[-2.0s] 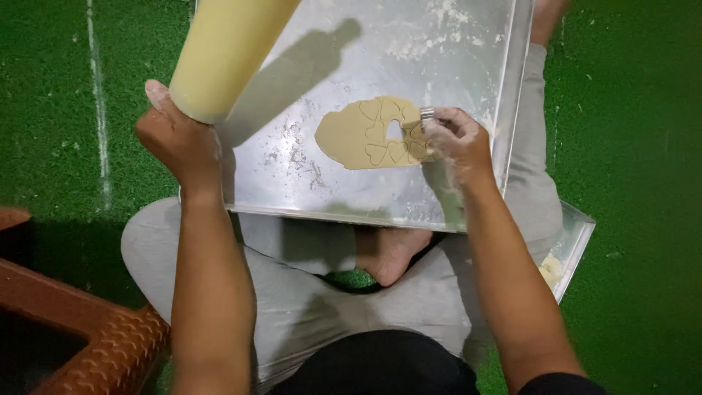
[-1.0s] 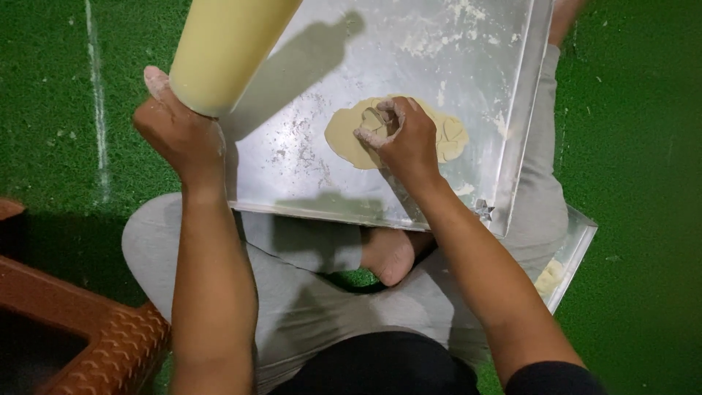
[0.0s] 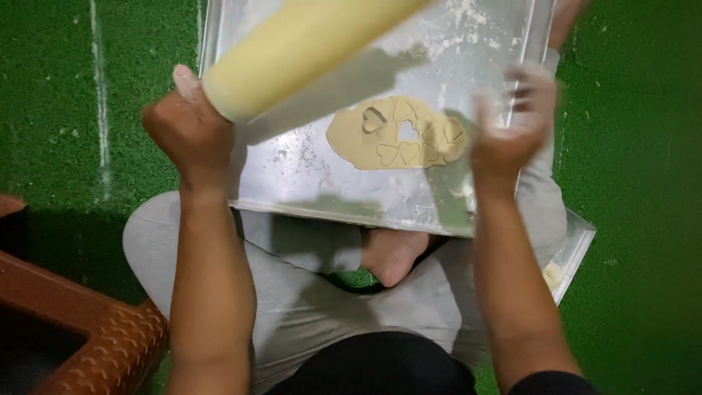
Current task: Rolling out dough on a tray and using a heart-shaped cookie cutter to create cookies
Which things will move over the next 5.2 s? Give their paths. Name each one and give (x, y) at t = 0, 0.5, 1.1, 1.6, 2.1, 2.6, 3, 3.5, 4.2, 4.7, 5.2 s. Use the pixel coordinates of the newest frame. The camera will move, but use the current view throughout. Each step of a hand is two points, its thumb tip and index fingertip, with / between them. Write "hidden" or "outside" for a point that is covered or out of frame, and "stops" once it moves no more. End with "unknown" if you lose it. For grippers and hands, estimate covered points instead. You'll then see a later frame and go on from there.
yellow rolling pin with wooden handles: (324, 33) (365, 116) (355, 120) (354, 121) (356, 118) (355, 122) (354, 122) (356, 109) outside outside outside
heart-shaped metal cookie cutter: (373, 120) (373, 120) (373, 120) (373, 120) (373, 120) (373, 120) (373, 120) (373, 120) (373, 120) (372, 117) (367, 151)
left hand: (193, 68)/(217, 109) (246, 79)/(242, 121) (247, 83)/(241, 126) (248, 87)/(244, 129) (251, 83)/(249, 124) (253, 90)/(248, 128) (253, 87)/(248, 127) (251, 66)/(242, 107) (155, 40)/(187, 85) (148, 45)/(198, 84) (159, 41)/(195, 91)
right hand: (483, 92)/(508, 72) (454, 94)/(459, 97) (442, 99)/(449, 103) (436, 104)/(450, 109) (437, 104)/(448, 106) (435, 108)/(448, 105) (438, 111)/(450, 110) (443, 97)/(450, 98) (383, 115)/(399, 104) (368, 127)/(378, 107) (369, 166)/(371, 136)

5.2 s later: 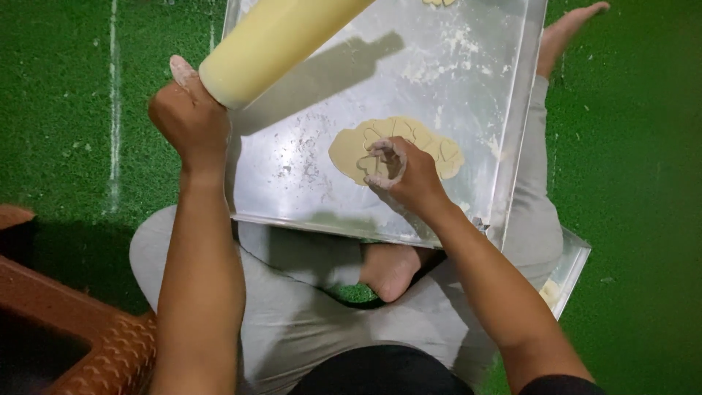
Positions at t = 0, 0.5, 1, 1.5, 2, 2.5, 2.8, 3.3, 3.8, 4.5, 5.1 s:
yellow rolling pin with wooden handles: (294, 22) (298, 30) (303, 34) (383, 119) (365, 161) (361, 164) (360, 160) (361, 180) (359, 207) (333, 277) (343, 266)
left hand: (180, 60)/(209, 106) (183, 62)/(208, 108) (186, 64)/(211, 106) (247, 90)/(242, 134) (267, 108)/(254, 148) (263, 119)/(257, 158) (264, 121)/(257, 161) (264, 143)/(259, 178) (254, 173)/(246, 207) (191, 242)/(212, 253) (215, 235)/(230, 259)
right hand: (371, 180)/(374, 152) (372, 180)/(374, 152) (369, 180)/(375, 153) (486, 127)/(486, 126) (441, 157)/(447, 164) (437, 162)/(447, 172) (434, 156)/(448, 163) (426, 182)/(442, 182) (441, 203)/(445, 206) (372, 172)/(369, 154) (362, 160)/(361, 159)

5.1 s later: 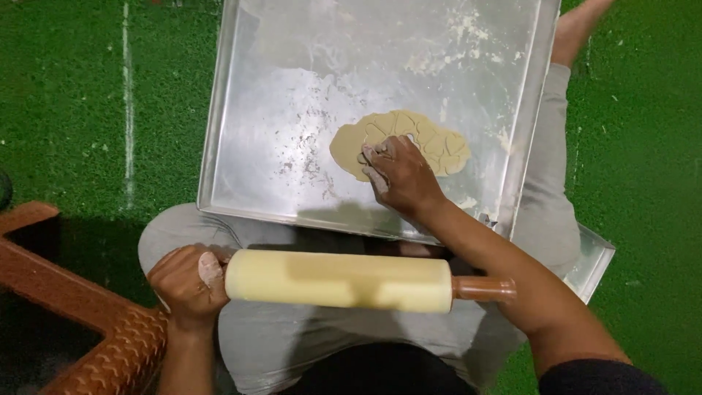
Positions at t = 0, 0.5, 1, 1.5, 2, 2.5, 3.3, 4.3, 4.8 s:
yellow rolling pin with wooden handles: (340, 281) (339, 274) (341, 278) (339, 278) (339, 276) (340, 270) (354, 128) (352, 141) (357, 141)
heart-shaped metal cookie cutter: (367, 157) (366, 156) (390, 117) (358, 136) stops
left hand: (207, 253)/(227, 272) (213, 253)/(230, 265) (213, 262)/(231, 266) (213, 258)/(228, 267) (213, 260)/(230, 265) (222, 242)/(228, 257) (245, 74)/(229, 110) (250, 96)/(243, 131) (254, 89)/(246, 132)
right hand: (366, 163)/(365, 162) (365, 166)/(365, 161) (385, 131)/(397, 103) (355, 146)/(362, 112) (356, 143)/(364, 108) (482, 132)/(460, 134) (440, 120)/(457, 144) (438, 132)/(454, 157) (449, 127)/(461, 161)

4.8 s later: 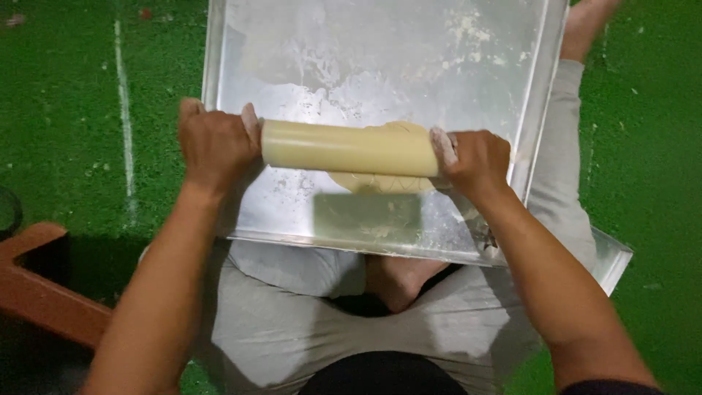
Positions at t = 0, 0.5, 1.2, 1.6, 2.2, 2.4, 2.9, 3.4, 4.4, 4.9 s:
yellow rolling pin with wooden handles: (350, 149) (355, 144) (281, 30) (335, 41) (290, 44) (301, 44) (288, 46) (301, 51) (302, 55) (298, 56)
heart-shaped metal cookie cutter: (346, 145) (346, 145) (346, 145) (336, 142) (341, 139) (340, 143) (336, 168) (342, 167) (333, 172) (327, 168)
heart-shaped dough piece: (347, 143) (347, 143) (347, 143) (347, 143) (349, 137) (346, 140) (340, 167) (346, 153) (358, 122) (358, 122)
left hand: (247, 104)/(242, 146) (255, 98)/(248, 139) (169, 81)/(201, 128) (175, 93)/(208, 125) (159, 93)/(197, 124) stops
right hand: (440, 132)/(455, 165) (442, 124)/(459, 162) (390, 140)/(399, 104) (340, 158)/(340, 133) (349, 145)/(347, 122) (346, 148)/(344, 136) (343, 182)/(337, 161) (363, 167)/(342, 137) (332, 182)/(345, 167) (329, 179)/(335, 158)

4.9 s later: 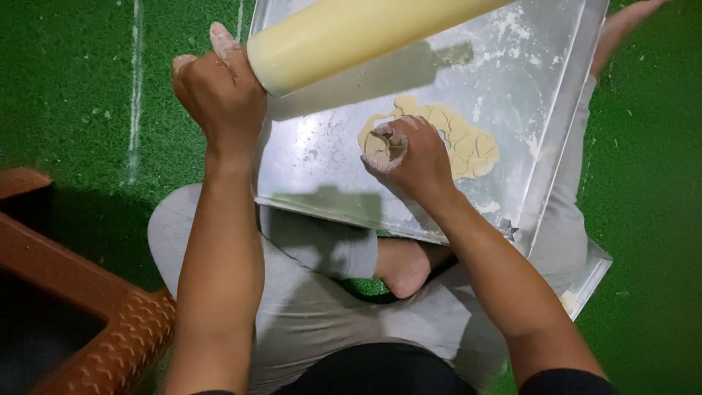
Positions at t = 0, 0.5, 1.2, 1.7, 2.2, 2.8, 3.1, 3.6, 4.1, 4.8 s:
yellow rolling pin with wooden handles: (375, 22) (410, 48) (400, 136) (399, 139) (400, 138) (401, 139) (401, 141) (402, 136) (406, 153) (647, 272)
left hand: (222, 32)/(248, 80) (244, 38)/(248, 84) (293, 78)/(273, 109) (292, 87)/(275, 124) (288, 87)/(277, 125) (287, 89)/(280, 130) (284, 95)/(277, 135) (289, 83)/(280, 128) (290, 108)/(285, 144) (377, 155)/(373, 129)
right hand: (371, 156)/(382, 136) (500, 111)/(515, 110) (498, 123)/(494, 150) (485, 128)/(486, 158) (482, 128)/(485, 153) (486, 126)/(487, 154) (487, 127)/(487, 155) (484, 125)/(488, 154) (483, 142)/(489, 166) (585, 329)/(578, 323)

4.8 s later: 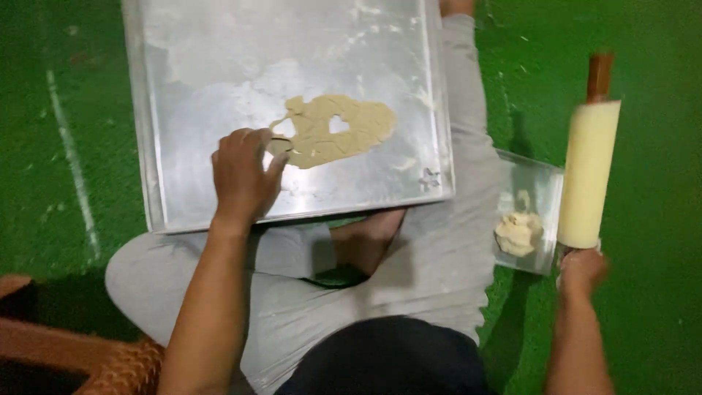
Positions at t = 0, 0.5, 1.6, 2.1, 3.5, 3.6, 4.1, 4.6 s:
yellow rolling pin with wooden handles: (589, 176) (565, 223) (571, 168) stops
heart-shaped metal cookie cutter: (280, 146) (281, 149) (281, 153) (239, 138) stops
small metal tray: (526, 208) (526, 208) (532, 181) (534, 154) stops
heart-shaped dough piece: (280, 147) (280, 147) (280, 147) (280, 147) (364, 0) outside outside outside
left hand: (283, 158)/(269, 137) (292, 167)/(272, 135) (284, 169)/(270, 144) (251, 147)/(230, 130) stops
right hand: (580, 249)/(571, 246) (549, 275)/(541, 279) (571, 226)/(574, 217) (494, 103)/(493, 91) (369, 11)/outside (373, 4)/outside outside outside

